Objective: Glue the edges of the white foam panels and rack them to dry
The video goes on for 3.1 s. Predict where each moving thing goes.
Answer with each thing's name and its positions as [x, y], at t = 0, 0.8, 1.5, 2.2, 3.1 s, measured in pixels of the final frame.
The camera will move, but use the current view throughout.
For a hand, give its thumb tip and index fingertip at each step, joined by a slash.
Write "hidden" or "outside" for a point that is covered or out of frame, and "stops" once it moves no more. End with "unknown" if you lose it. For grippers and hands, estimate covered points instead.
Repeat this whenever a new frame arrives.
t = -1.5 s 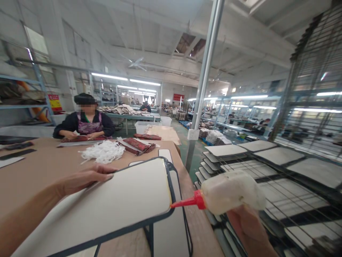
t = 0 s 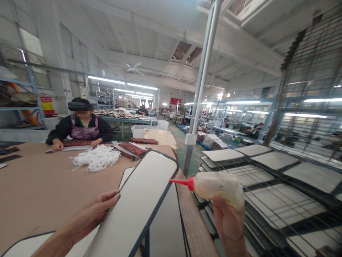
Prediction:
glue bottle with red nozzle: [215, 188] [204, 196] [196, 207] hidden [212, 179]
white foam panel with dark trim: [135, 203] [131, 212] [121, 221] [123, 207] [125, 217]
left hand: [122, 195]/[126, 192] [123, 196]/[127, 196] [122, 192]/[123, 193] [121, 182]/[120, 183] [125, 187]/[126, 187]
right hand: [217, 190]/[225, 178] [205, 199]/[209, 183] [198, 213]/[200, 189] unknown

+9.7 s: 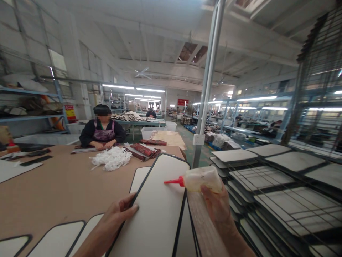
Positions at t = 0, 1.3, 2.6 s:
glue bottle with red nozzle: [200, 179] [171, 206] [164, 194]
white foam panel with dark trim: [154, 213] [143, 205] [137, 193]
left hand: [143, 203]/[146, 194] [135, 194]/[137, 187] [130, 185]/[131, 180]
right hand: [202, 184]/[208, 176] [175, 205]/[180, 185] [169, 194]/[173, 181]

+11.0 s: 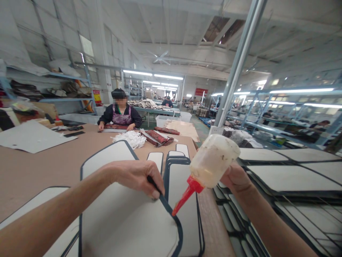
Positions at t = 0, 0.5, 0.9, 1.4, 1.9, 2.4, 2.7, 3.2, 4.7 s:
glue bottle with red nozzle: [212, 163] [215, 165] [219, 168] [225, 170] [222, 171] [219, 174] [219, 178] [222, 182] [220, 169]
wide white foam panel with dark trim: [127, 213] [131, 214] [123, 213] [113, 205] [109, 210] [109, 210] [108, 210] [104, 212] hidden
left hand: [159, 200]/[165, 206] [166, 201]/[168, 206] [159, 193]/[160, 199] [150, 175]/[144, 184] [147, 172]/[142, 181] [146, 170]/[138, 177] stops
right hand: [224, 166]/[207, 147] [227, 169]/[208, 147] [228, 168]/[214, 150] [228, 178]/[226, 154] [225, 179]/[227, 155] [225, 181]/[224, 161] [226, 185]/[222, 167] [230, 188]/[222, 167] [222, 176]/[229, 161]

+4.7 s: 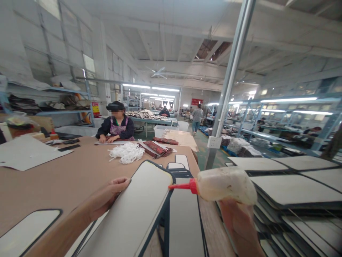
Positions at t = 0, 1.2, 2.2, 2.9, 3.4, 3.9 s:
glue bottle with red nozzle: [223, 186] [207, 189] [214, 201] [221, 210] [222, 214] [221, 218]
wide white foam panel with dark trim: hidden [127, 220] [131, 222] [133, 223] [132, 218] [133, 214]
right hand: [226, 194]/[231, 176] [210, 196]/[207, 176] [216, 209]/[214, 188] [224, 220]/[219, 199] [221, 222]/[213, 204] [224, 226]/[215, 216]

